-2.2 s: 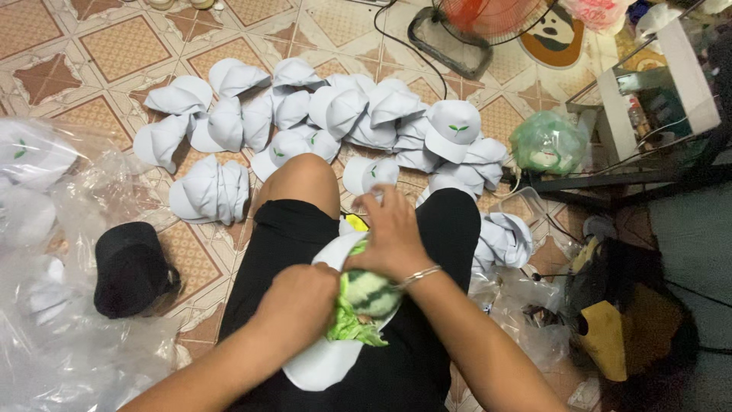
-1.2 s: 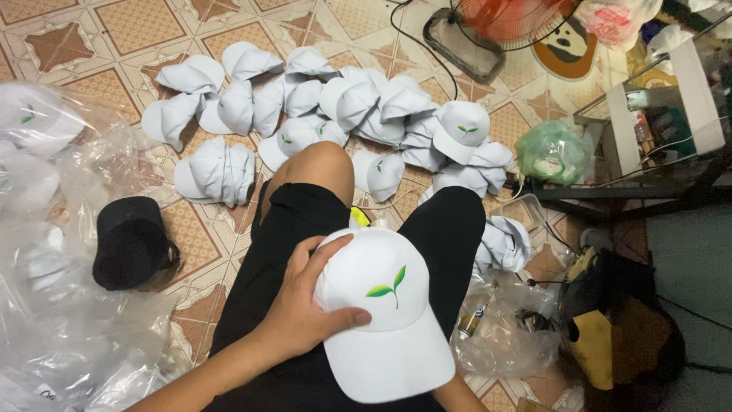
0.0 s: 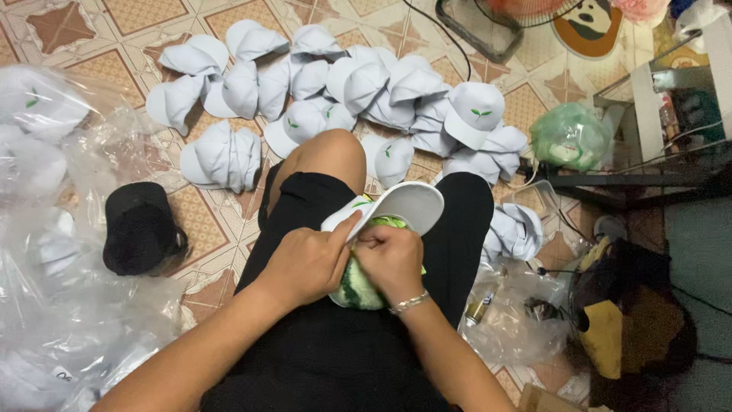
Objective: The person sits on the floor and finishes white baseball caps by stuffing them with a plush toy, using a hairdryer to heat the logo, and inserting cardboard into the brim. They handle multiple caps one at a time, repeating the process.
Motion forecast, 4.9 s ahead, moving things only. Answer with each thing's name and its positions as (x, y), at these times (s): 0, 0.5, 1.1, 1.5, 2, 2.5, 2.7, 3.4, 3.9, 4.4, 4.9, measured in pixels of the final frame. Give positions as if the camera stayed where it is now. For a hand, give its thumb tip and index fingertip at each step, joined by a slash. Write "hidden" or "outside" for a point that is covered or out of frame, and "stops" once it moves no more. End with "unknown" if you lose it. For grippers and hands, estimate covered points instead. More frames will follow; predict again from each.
white baseball cap with green sprout logo: (383, 217) (371, 238) (369, 234) (369, 278) (400, 244) (461, 198) (453, 153) (428, 101) (386, 76) (377, 63) (389, 49)
green striped plush toy: (364, 275) (390, 263) (399, 257) hidden hidden hidden hidden hidden hidden hidden hidden
left hand: (349, 249)/(357, 212) (350, 285)/(354, 244) (354, 271)/(381, 238) (325, 301)/(354, 289) (302, 235)/(283, 195) (290, 225)/(294, 200) (282, 196)/(282, 183) (404, 152)/(401, 139) (377, 99)/(383, 93) (365, 88)/(371, 80) (361, 71)/(375, 56)
right hand: (358, 237)/(362, 239) (364, 276)/(369, 265) (338, 292)/(339, 274) (403, 310)/(442, 274) (450, 225)/(459, 199) (508, 173)/(524, 153) (507, 130)/(522, 109) (473, 95)/(496, 72) (417, 188)/(420, 173) (414, 236)/(406, 232) (412, 240)/(414, 231)

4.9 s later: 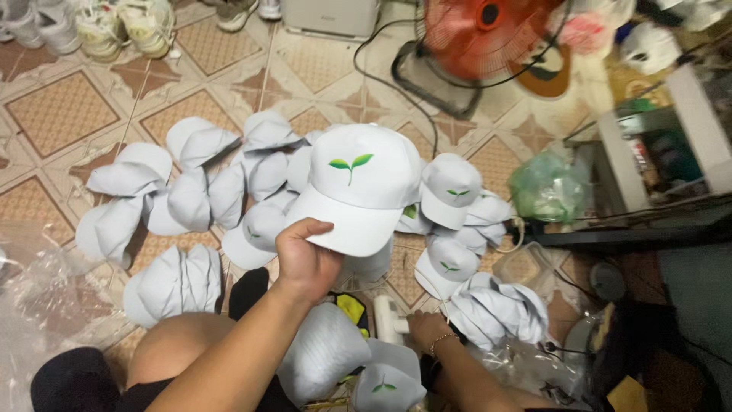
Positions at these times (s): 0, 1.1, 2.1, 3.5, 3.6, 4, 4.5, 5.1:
white handheld hairdryer: (390, 320) (440, 223) (460, 219) (433, 231) (446, 222) (449, 223) (426, 238) (464, 216)
left hand: (325, 226)/(341, 191) (351, 232)/(354, 198) (357, 239)/(366, 210) (349, 245)/(356, 213) (349, 244)/(355, 212) (344, 245)/(354, 201) (343, 241)/(359, 207) (343, 246)/(356, 208)
right hand: (415, 339)/(415, 325) (424, 262)/(430, 252) (425, 265)/(431, 259) (408, 278)/(413, 269) (413, 273)/(422, 264) (418, 274)/(420, 270) (406, 283)/(413, 273) (437, 266)/(437, 258)

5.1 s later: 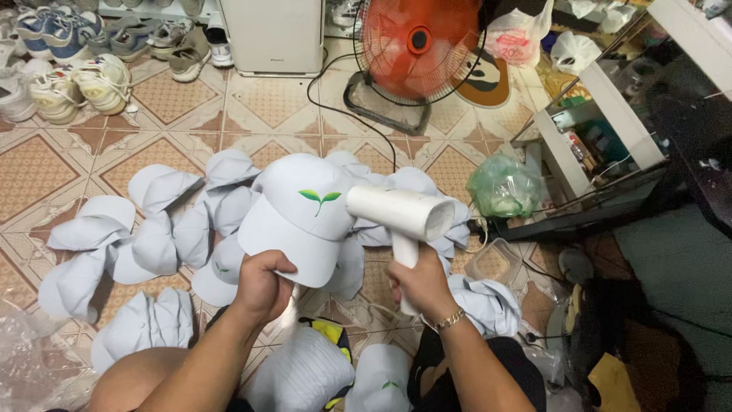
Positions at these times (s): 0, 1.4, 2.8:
white baseball cap with green sprout logo: (297, 217) (313, 232) (315, 237)
white handheld hairdryer: (401, 217) (424, 219) (430, 213)
left hand: (288, 263)/(299, 225) (282, 271)/(299, 237) (277, 280)/(293, 258)
right hand: (386, 270)/(387, 263) (407, 277)/(418, 259) (416, 271)/(423, 259)

